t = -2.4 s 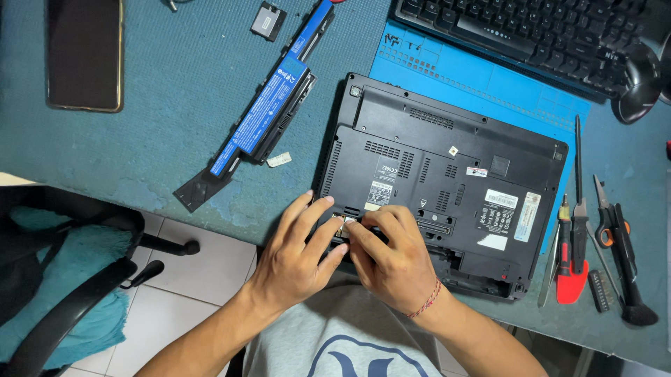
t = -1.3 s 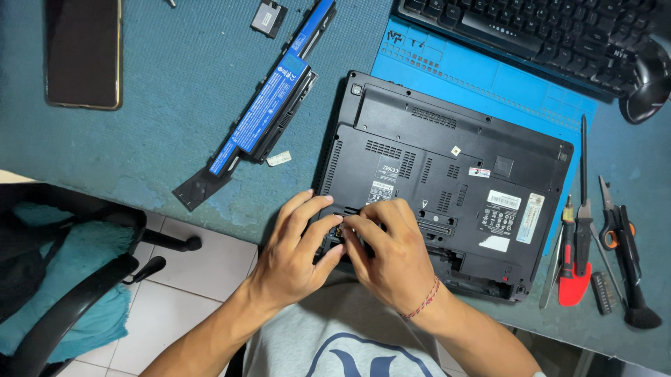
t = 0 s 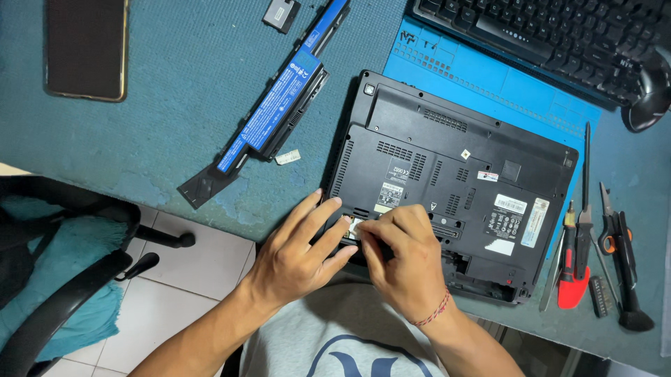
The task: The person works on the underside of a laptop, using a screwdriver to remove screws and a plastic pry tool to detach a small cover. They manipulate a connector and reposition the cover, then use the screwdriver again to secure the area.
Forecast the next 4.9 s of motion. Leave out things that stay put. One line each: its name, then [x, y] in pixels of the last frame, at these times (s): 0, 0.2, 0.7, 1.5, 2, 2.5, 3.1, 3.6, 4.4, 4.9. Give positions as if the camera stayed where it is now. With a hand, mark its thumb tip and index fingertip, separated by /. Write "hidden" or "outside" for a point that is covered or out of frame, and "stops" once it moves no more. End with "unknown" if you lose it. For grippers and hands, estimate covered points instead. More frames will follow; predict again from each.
left hand: [357, 248]/[347, 226] [351, 246]/[348, 225] [350, 246]/[348, 226] [360, 250]/[351, 226] [360, 251]/[352, 230] [353, 247]/[348, 226] [356, 248]/[346, 228] [355, 247]/[349, 226] [361, 248]/[354, 224] [344, 230]/[347, 230]
right hand: [364, 235]/[360, 233] [364, 238]/[355, 232] [359, 244]/[350, 228] [367, 247]/[362, 229] [377, 250]/[373, 232] [357, 231]/[355, 228] [350, 230]/[359, 232] [360, 228]/[358, 233] [369, 226]/[369, 225] [422, 215]/[425, 209]

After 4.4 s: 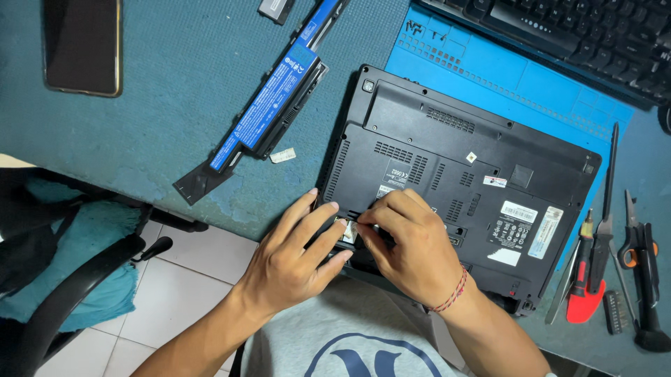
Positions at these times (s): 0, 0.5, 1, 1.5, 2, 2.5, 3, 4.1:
black laptop: [456, 190] [456, 190] [453, 199] [452, 199] [446, 202] [441, 200] [436, 199] [432, 201]
left hand: [352, 253]/[346, 228] [336, 234]/[339, 233] [344, 233]/[346, 233] [346, 233]/[347, 232] [351, 235]/[354, 232] [372, 277]/[350, 241] [364, 286]/[356, 234] [364, 286]/[336, 230]
right hand: [363, 230]/[362, 229] [417, 223]/[421, 215] [553, 233]/[576, 224] [549, 229]/[577, 226] [545, 233]/[583, 227] [538, 232]/[563, 229] [537, 224]/[558, 244] [553, 171]/[576, 175]

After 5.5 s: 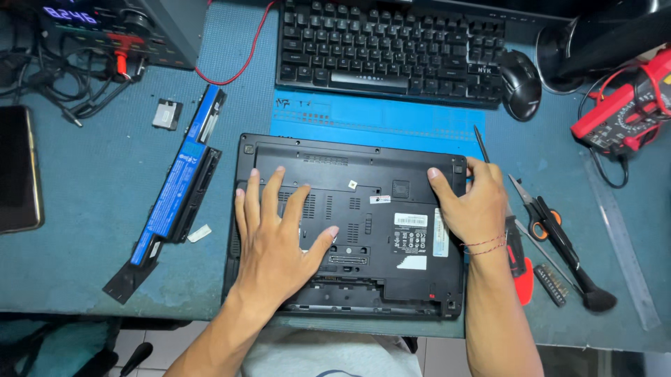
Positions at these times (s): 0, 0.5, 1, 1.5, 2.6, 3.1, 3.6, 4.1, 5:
black laptop: [347, 226] [351, 225] [350, 222] [353, 221] [349, 223] [345, 224] [321, 228] [338, 224] [373, 215]
left hand: [333, 235]/[307, 195] [316, 253]/[297, 224] [281, 249]/[282, 238] [302, 289]/[297, 239] [258, 285]/[256, 289] [272, 323]/[242, 259] [278, 322]/[229, 255] [280, 336]/[212, 244] [256, 300]/[236, 275]
right hand: [431, 181]/[462, 170] [437, 180]/[465, 170] [438, 179]/[463, 170] [439, 179]/[463, 170] [440, 179]/[465, 170] [437, 180]/[471, 159] [289, 261]/[288, 235] [429, 206]/[459, 205] [498, 198]/[494, 178]

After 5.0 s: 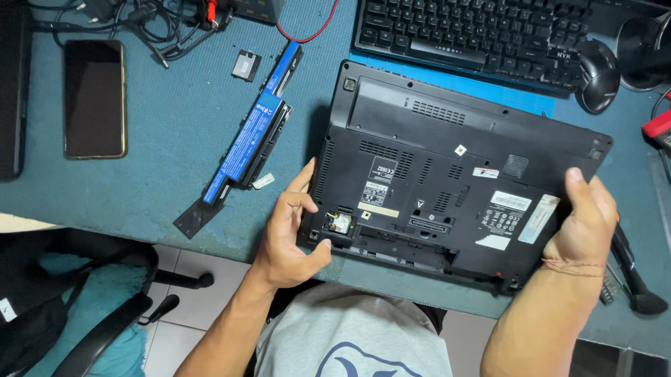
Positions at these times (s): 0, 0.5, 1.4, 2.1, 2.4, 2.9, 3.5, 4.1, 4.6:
black laptop: [446, 180] [470, 189] [470, 193] [471, 202] [471, 193] [470, 204] [475, 198] [481, 188] [481, 203]
left hand: [327, 246]/[315, 218] [316, 243]/[301, 200] [317, 243]/[305, 200] [317, 245]/[300, 212] [322, 243]/[305, 203] [324, 245]/[309, 192] [321, 242]/[324, 184] [301, 186]/[315, 189] [305, 201]/[315, 194]
right hand: [573, 179]/[567, 161] [603, 215]/[625, 171] [602, 222]/[635, 172] [610, 239]/[660, 191] [600, 226]/[645, 172] [609, 241]/[662, 192] [621, 239]/[670, 192] [626, 238]/outside [364, 258]/[367, 253]

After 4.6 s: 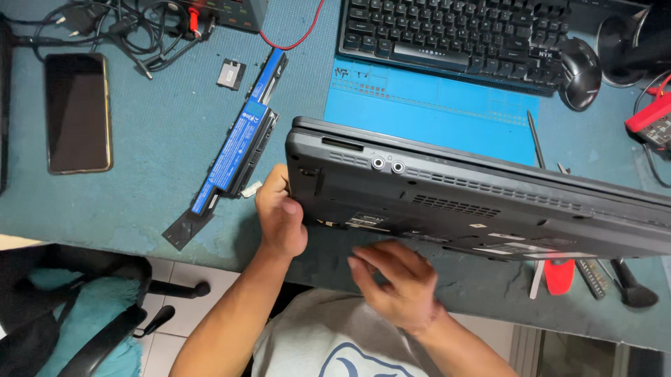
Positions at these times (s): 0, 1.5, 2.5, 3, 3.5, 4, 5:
black laptop: [467, 206] [473, 197] [470, 195] [468, 192] [470, 197] [469, 186] [467, 198]
left hand: [290, 211]/[303, 202] [291, 199]/[310, 199] [290, 197]/[309, 199] [288, 195]/[307, 198] [291, 197]/[309, 199] [292, 192]/[310, 194] [290, 199]/[311, 199]
right hand: [354, 264]/[357, 259] [320, 241]/[319, 236] [314, 243]/[317, 225] [317, 245]/[322, 238] [319, 246]/[318, 235] [314, 240]/[323, 230] [338, 241]/[336, 246]

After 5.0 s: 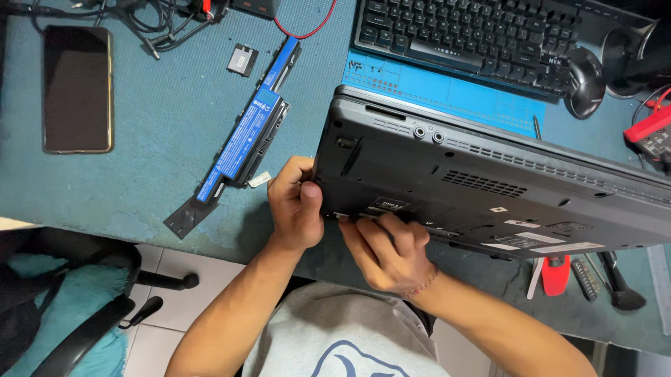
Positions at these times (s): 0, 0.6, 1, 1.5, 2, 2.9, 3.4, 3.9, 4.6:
black laptop: [484, 195] [481, 176] [436, 179] [415, 193] stops
left hand: [308, 188]/[325, 190] [315, 175]/[328, 172] [312, 192]/[320, 145] [299, 224]/[305, 194] [318, 247]/[313, 223] [319, 245]/[318, 230] [321, 243]/[309, 219] [338, 256]/[307, 223] [335, 259]/[308, 227]
right hand: [353, 233]/[349, 238] [615, 214]/outside [539, 165]/[546, 164] [504, 176]/[508, 196] [500, 179]/[535, 214] [498, 178]/[520, 213] [487, 172]/[507, 156] [319, 233]/[323, 225] [321, 230]/[323, 230]

